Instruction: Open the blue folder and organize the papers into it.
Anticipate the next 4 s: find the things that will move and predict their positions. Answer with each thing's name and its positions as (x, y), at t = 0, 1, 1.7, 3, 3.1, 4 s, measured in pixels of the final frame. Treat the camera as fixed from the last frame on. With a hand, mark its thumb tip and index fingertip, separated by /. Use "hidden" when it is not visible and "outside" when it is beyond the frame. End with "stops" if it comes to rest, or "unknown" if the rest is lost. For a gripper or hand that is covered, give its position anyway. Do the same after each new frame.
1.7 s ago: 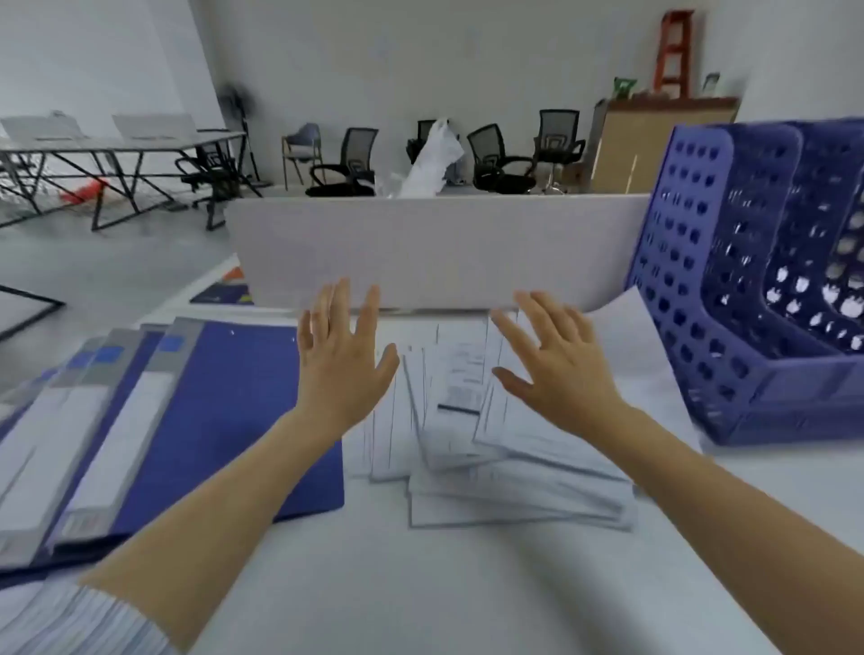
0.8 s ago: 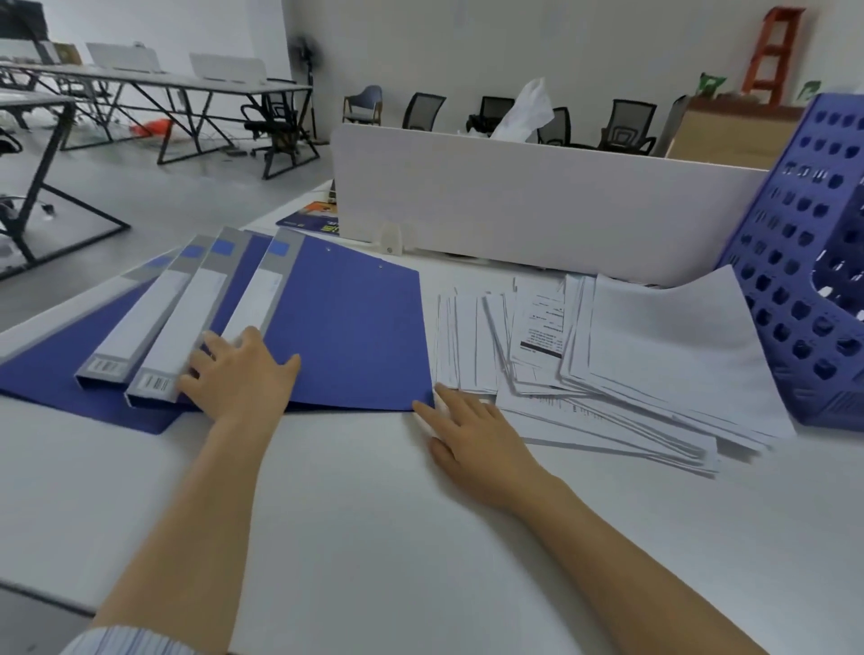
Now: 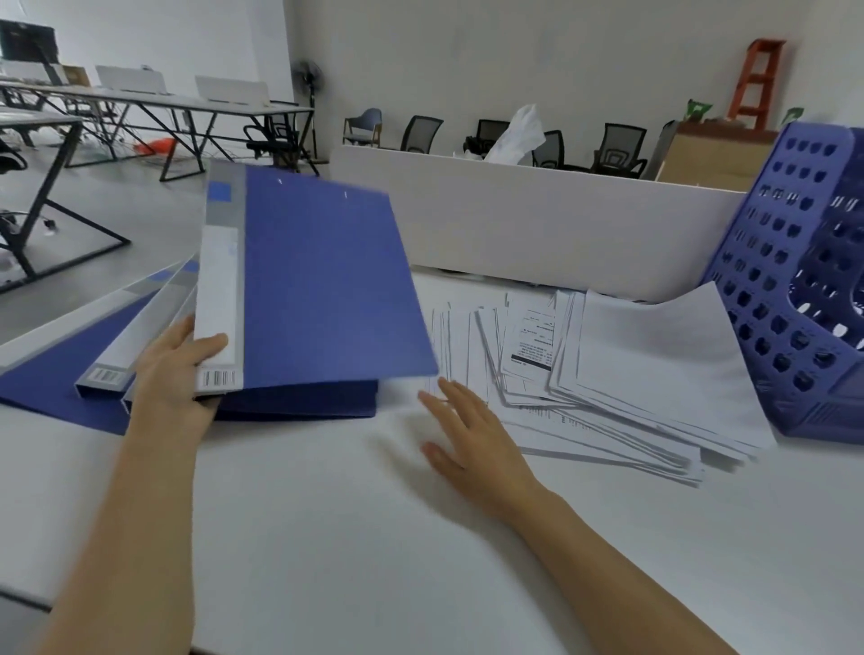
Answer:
blue folder with grey spine: (313, 281) (510, 419) (433, 386) (375, 431) stops
left hand: (228, 336)/(227, 304) (464, 560)/(477, 420) (348, 361)/(308, 309) (369, 385)/(372, 357) (367, 386)/(372, 360) (368, 390)/(373, 365)
right hand: (420, 444)/(417, 393) (570, 434)/(562, 424) (564, 429)/(565, 385) (459, 439)/(458, 414) (421, 449)/(416, 421) (418, 438)/(404, 419)

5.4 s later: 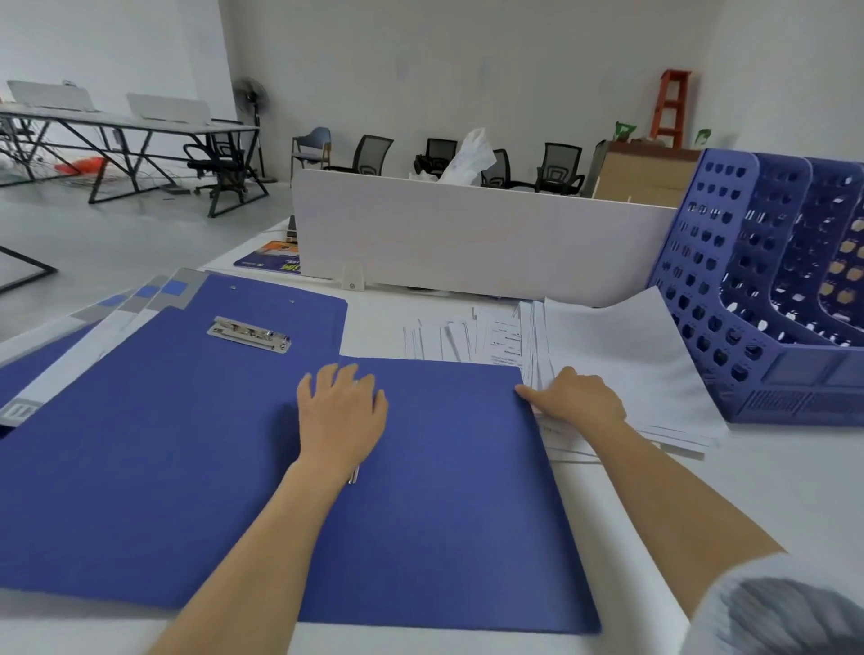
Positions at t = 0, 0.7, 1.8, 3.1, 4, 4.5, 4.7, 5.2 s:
blue folder with grey spine: (304, 466) (296, 465) (296, 465) (296, 465) (296, 465) (296, 465) (316, 462) (327, 466)
stack of blank white papers: (621, 358) (609, 358) (612, 332) (466, 358) (465, 331) (518, 347) (481, 373) (451, 419)
left hand: (373, 392)/(367, 389) (373, 396)/(373, 390) (430, 405)/(430, 391) (392, 366)/(398, 319) (412, 368)/(403, 361) (298, 416)/(291, 380) (304, 418)/(297, 386) (310, 417)/(297, 387)
right hand: (517, 387)/(562, 391) (567, 397)/(568, 391) (624, 357)/(630, 340) (541, 361)/(545, 331) (533, 388)/(522, 354) (564, 415)/(562, 408) (544, 431)/(543, 429) (519, 451)/(520, 451)

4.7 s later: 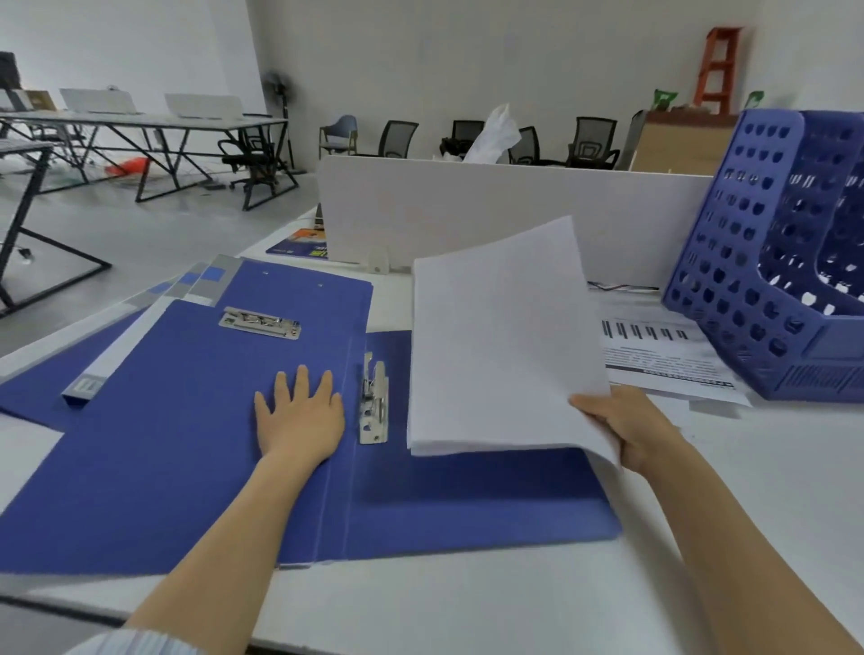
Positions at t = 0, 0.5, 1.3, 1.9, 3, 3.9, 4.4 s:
blue folder with grey spine: (344, 432) (353, 434) (353, 434) (353, 434) (353, 434) (346, 428) (408, 379)
stack of blank white papers: (502, 348) (472, 393) (475, 421) (468, 420) (468, 420) (473, 415) (523, 371)
left hand: (333, 392)/(325, 363) (338, 391)/(326, 363) (338, 392)/(327, 364) (346, 397)/(342, 341) (360, 451)/(383, 409) (350, 447)/(349, 412) (353, 411)/(333, 375)
right hand: (566, 405)/(564, 403) (540, 424)/(540, 425) (535, 432)/(544, 411) (475, 455)/(442, 429) (472, 458)/(439, 429) (542, 395)/(534, 402) (595, 388)/(583, 371)

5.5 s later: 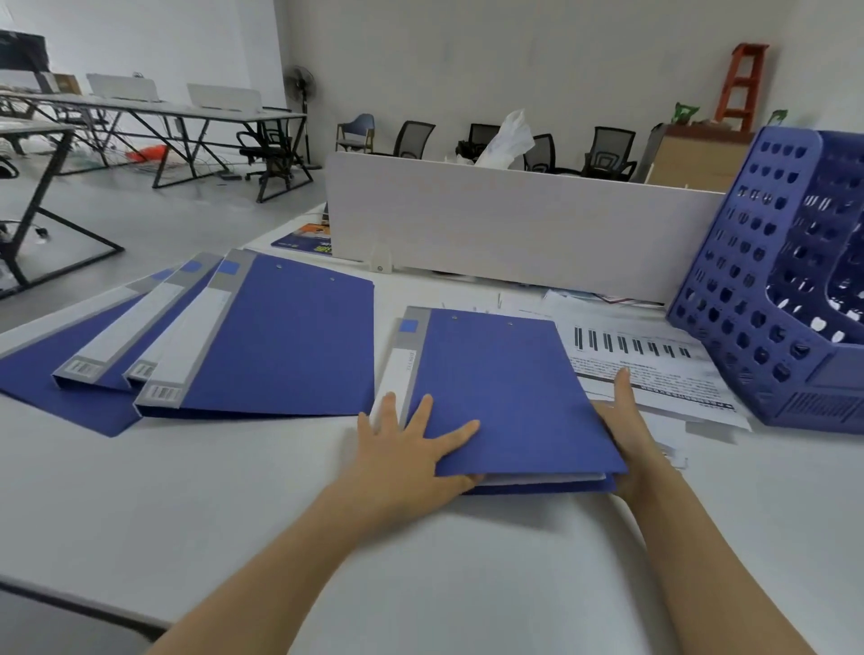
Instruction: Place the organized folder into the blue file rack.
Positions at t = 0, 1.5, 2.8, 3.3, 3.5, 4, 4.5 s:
blue folder with grey spine: (493, 398) (739, 176) outside outside outside outside outside
left hand: (476, 472)/(476, 415) (565, 375)/(541, 290) (809, 380)/(820, 321) (800, 381)/(823, 321) (801, 385)/(822, 323) (799, 388)/(820, 324) (662, 416)/(658, 346)
right hand: (612, 369)/(554, 410) (565, 316)/(626, 288) outside outside outside outside (775, 410)/(815, 356)

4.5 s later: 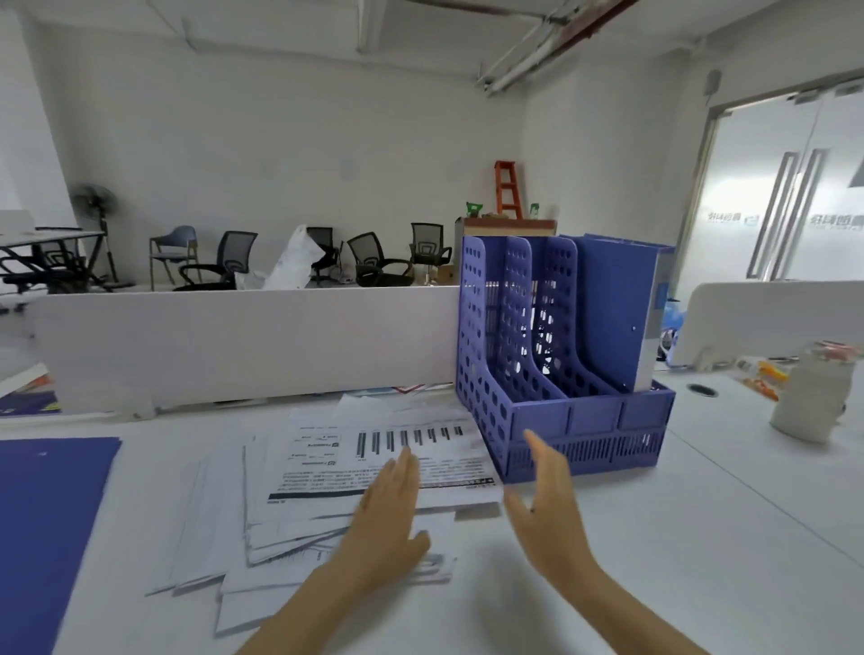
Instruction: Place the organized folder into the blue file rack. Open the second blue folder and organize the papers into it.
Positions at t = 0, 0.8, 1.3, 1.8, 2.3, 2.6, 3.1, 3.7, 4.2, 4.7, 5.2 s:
blue folder with grey spine: (41, 527) (41, 527) (72, 526) (73, 527) (115, 470) (223, 578) (237, 584) (190, 591) outside outside outside
left hand: (425, 520)/(411, 445) outside outside outside outside outside outside outside outside outside outside
right hand: (505, 484)/(520, 426) outside/(21, 643) outside outside (121, 583)/(170, 514) (236, 606)/(214, 586) (265, 576)/(247, 587) (278, 530)/(242, 566) (239, 615)/(224, 539) (248, 609)/(234, 519) (268, 602)/(252, 532)

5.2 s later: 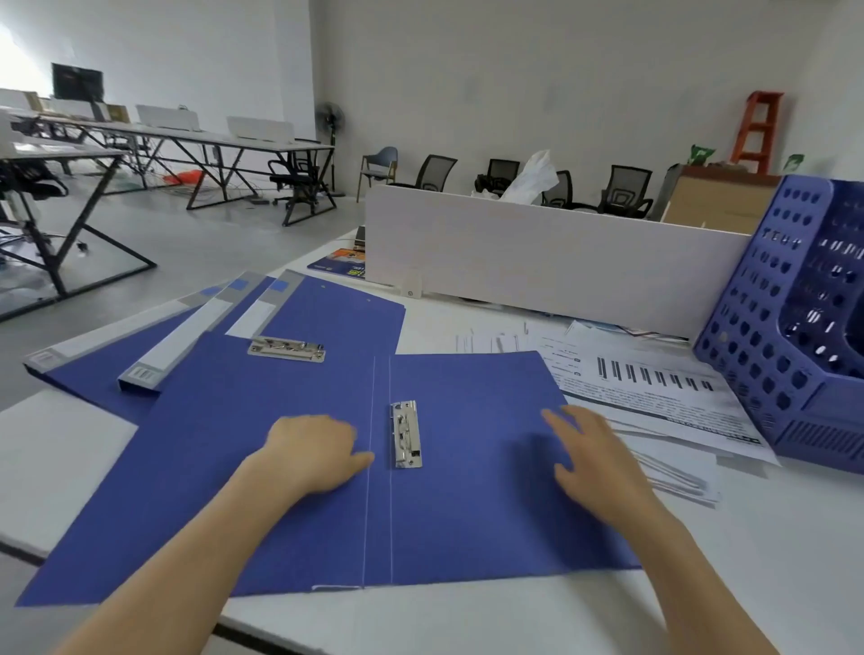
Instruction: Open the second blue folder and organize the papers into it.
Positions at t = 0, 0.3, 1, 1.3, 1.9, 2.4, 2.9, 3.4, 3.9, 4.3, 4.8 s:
blue folder with grey spine: (378, 459) (380, 445) (380, 445) (380, 445) (380, 445) (380, 445) (380, 445) (372, 437) (347, 445) stops
stack of printed papers: (648, 392) (648, 392) (648, 392) (648, 392) (648, 392) (648, 392) (648, 392) (646, 379) (683, 315) (555, 344) (502, 411)
left hand: (369, 446)/(341, 445) (383, 401)/(366, 379) (386, 407)/(381, 381) (387, 406)/(381, 381) (387, 408)/(382, 382) (388, 408)/(383, 381) (353, 391)/(356, 380) (477, 408)/(477, 399) (475, 401)/(479, 401) (472, 372)/(481, 356) (459, 410)/(460, 385)
right hand: (558, 454)/(544, 400) (514, 466)/(496, 455) (407, 465)/(405, 467) (404, 467)/(405, 469) (410, 459)/(406, 454) (435, 379)/(416, 360) (663, 457)/(642, 386) (632, 403)/(604, 387) (696, 376)/(700, 370) (572, 388)/(556, 358) (534, 428)/(511, 429)

